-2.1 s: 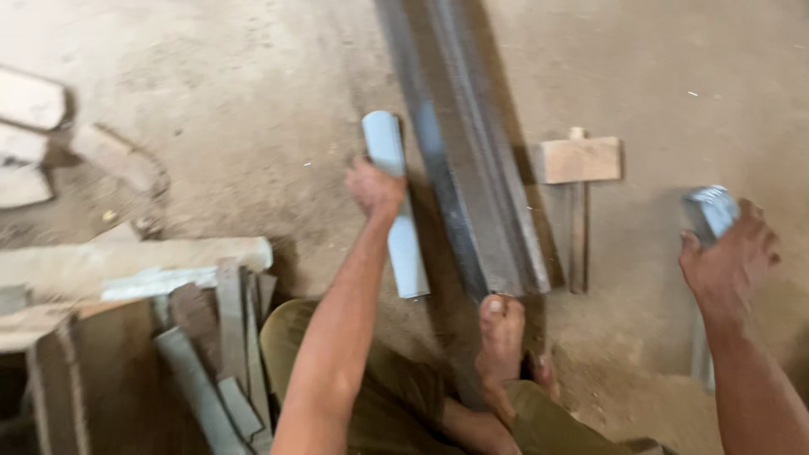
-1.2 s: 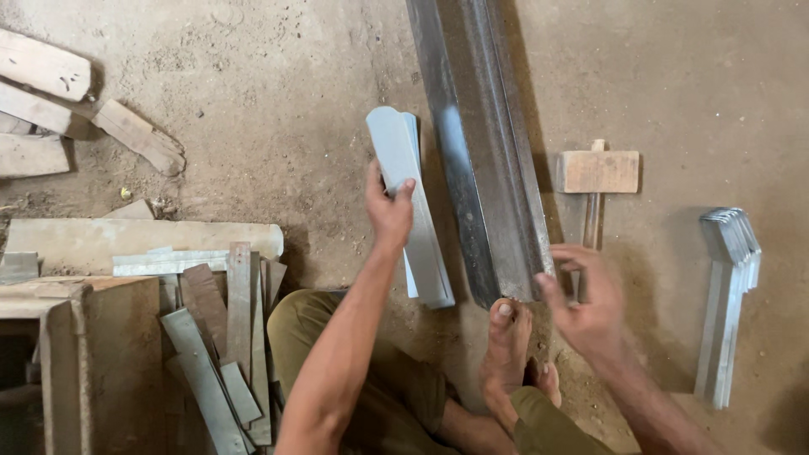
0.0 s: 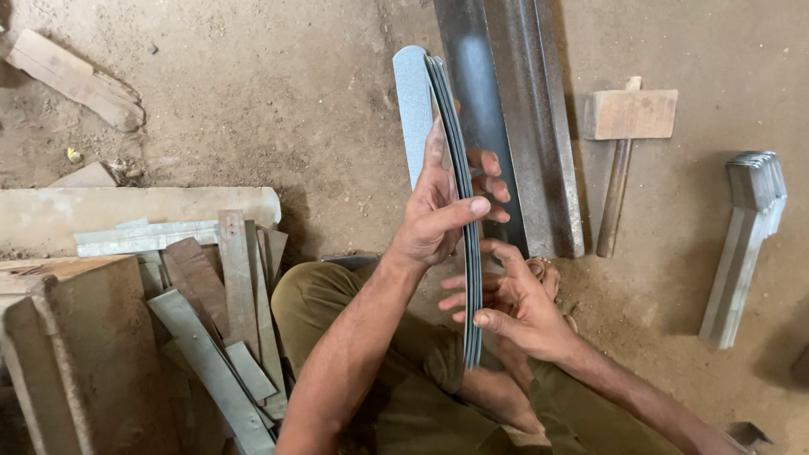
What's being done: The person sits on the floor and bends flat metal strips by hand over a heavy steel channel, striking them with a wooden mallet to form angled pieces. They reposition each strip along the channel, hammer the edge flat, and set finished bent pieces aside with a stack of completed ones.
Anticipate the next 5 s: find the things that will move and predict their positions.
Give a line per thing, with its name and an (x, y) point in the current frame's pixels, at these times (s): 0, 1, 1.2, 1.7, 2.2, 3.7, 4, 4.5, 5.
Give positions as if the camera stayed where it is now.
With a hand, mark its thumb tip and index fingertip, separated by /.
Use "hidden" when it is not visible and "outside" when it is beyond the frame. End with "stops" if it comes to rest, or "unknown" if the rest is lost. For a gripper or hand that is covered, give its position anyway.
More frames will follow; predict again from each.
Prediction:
bunch of flat metal strips: (466, 212) (385, 184) (434, 196) (439, 204) (439, 202) (444, 203) (438, 204) (362, 184) (447, 204)
left hand: (484, 202)/(449, 104) (397, 162)/(340, 104) (442, 171)/(402, 93) (447, 191)/(417, 105) (444, 193)/(425, 113) (450, 197)/(421, 106) (442, 194)/(424, 110) (365, 158)/(296, 109) (456, 193)/(421, 108)
right hand: (474, 312)/(474, 242) (444, 243)/(448, 210) (441, 280)/(443, 229) (448, 295)/(448, 238) (451, 294)/(451, 241) (452, 292)/(454, 238) (451, 300)/(451, 235) (457, 222)/(472, 189) (461, 302)/(460, 243)

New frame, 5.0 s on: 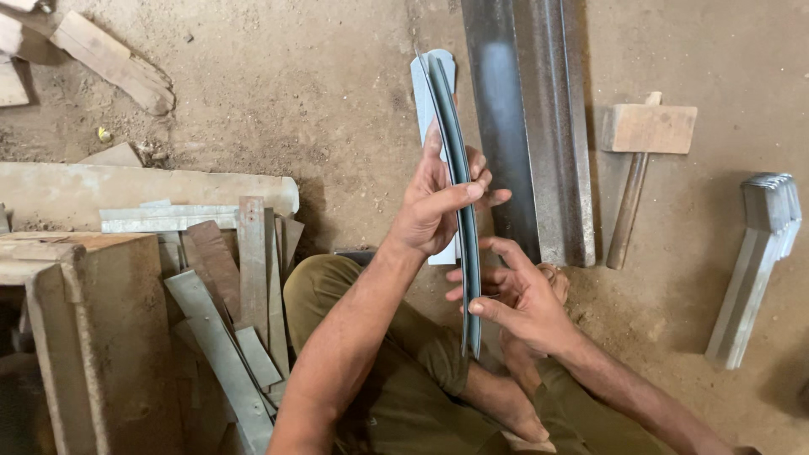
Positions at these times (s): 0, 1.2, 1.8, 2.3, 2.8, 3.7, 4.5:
wooden mallet: (645, 147) (645, 147) (645, 147) (641, 151) (626, 229) (705, 269) (578, 45)
bunch of flat metal strips: (463, 205) (476, 169) stops
metal strip with rounded end: hidden (498, 125) (506, 112) (499, 110) (511, 119) (510, 153) (515, 154)
left hand: (474, 192)/(445, 109) (503, 136)/(486, 99) (530, 219)/(510, 168) (489, 211)/(483, 174) (519, 211)/(513, 172) (520, 270)/(512, 240) (496, 49)/(482, 57)
right hand: (471, 300)/(472, 243) (577, 229)/(580, 208) (537, 225)/(538, 226) (631, 224)/(649, 221) (660, 326)/(641, 325) (605, 255)/(601, 251) (588, 118)/(572, 152)

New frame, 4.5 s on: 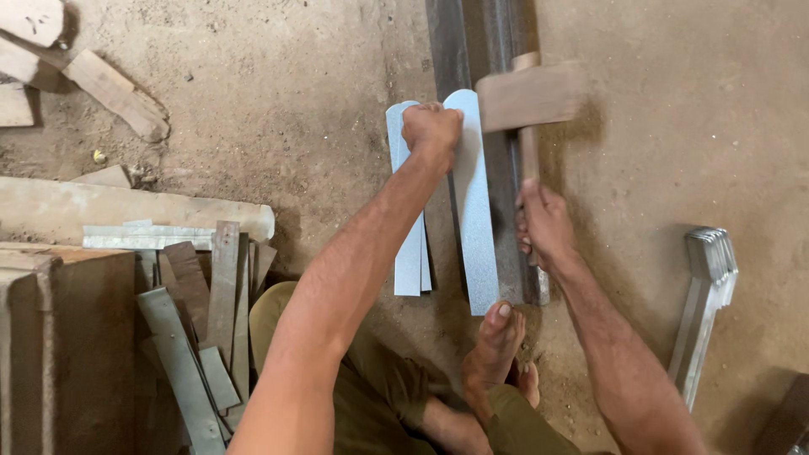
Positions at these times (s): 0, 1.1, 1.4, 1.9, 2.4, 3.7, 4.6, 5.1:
wooden mallet: (530, 114) (529, 148) (545, 183) (653, 340) outside (663, 204) (654, 71) (552, 84)
right hand: (532, 177)/(521, 205) (605, 230)/(591, 230) (628, 269)/(602, 267) (597, 346)/(582, 331) (622, 396)/(589, 379) (607, 257)/(568, 268) (587, 172)/(568, 205) (562, 161)/(553, 185)

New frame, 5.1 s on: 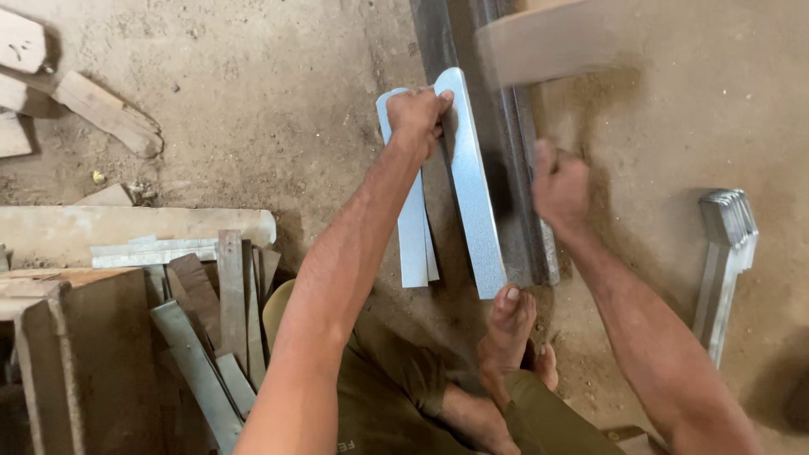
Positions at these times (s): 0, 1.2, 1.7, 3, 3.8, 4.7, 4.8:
wooden mallet: (546, 53) (625, 273) (648, 217) (580, 258) (655, 216) outside (798, 199)
metal strip with rounded end: (471, 185) (463, 147) (478, 162) (464, 152) (468, 164) (474, 183) (473, 183)
left hand: (451, 90)/(438, 99) (480, 213)/(469, 192) (582, 176)/(582, 194) (475, 219)/(470, 203) (482, 251)/(476, 233) (450, 76)/(442, 87) (454, 75)/(446, 86)
right hand: (564, 133)/(556, 159) (583, 311)/(580, 311) (551, 225)/(591, 189) (582, 327)/(583, 328) (601, 310)/(595, 305) (672, 117)/(649, 150) (760, 213)/(698, 181)

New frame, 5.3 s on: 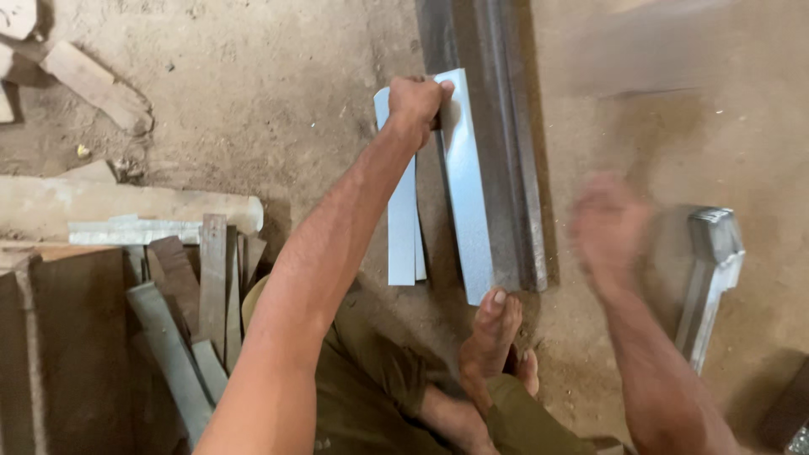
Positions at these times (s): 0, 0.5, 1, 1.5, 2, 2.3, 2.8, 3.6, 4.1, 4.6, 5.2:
wooden mallet: (638, 63) (555, 194) (686, 331) (748, 360) (756, 276) (645, 162) (678, 113) (783, 141) (582, 51) (787, 282) (756, 169)
metal strip with rounded end: (466, 187) (466, 184) (467, 190) (466, 187) (467, 184) (468, 184) (466, 183) (468, 185) (468, 185) (459, 142) (459, 144)
left hand: (455, 79)/(441, 87) (453, 77)/(441, 83) (444, 87)/(437, 107) (449, 81)/(438, 83) (454, 82)/(441, 91) (452, 79)/(438, 93) (454, 74)/(445, 82) (454, 77)/(449, 81) (454, 71)/(450, 77) (468, 201)/(460, 181) (468, 195)/(458, 173)
right hand: (590, 204)/(578, 205) (600, 274)/(588, 283) (619, 328)/(599, 330) (652, 338)/(612, 330) (652, 289)/(602, 280) (619, 223)/(590, 238) (571, 193)/(557, 214) (723, 174)/(652, 163) (569, 140)/(558, 159) (764, 280)/(698, 269) (637, 282)/(602, 293)

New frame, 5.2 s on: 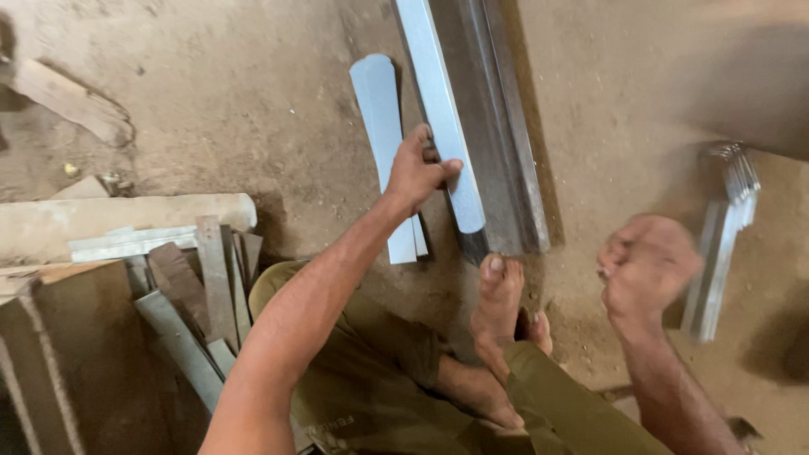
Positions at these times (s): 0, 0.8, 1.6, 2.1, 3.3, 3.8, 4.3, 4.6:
wooden mallet: (752, 95) (583, 178) (583, 178) (583, 178) (630, 216) (529, 159) outside outside
metal strip with rounded end: (440, 111) (450, 68) (445, 196) (420, 55) (434, 69) (450, 139) (454, 138) (457, 138)
left hand: (455, 163)/(443, 141) (463, 154)/(450, 106) (484, 190)/(460, 182) (440, 71)/(430, 50) (440, 87)/(431, 69) (462, 161)/(449, 142) stops
right hand: (633, 230)/(600, 245) (583, 250)/(581, 238) (480, 194)/(476, 186) (576, 214)/(626, 195) (571, 279)/(567, 294) (541, 243)/(544, 247) (519, 99)/(531, 105) (500, 130)/(523, 140)

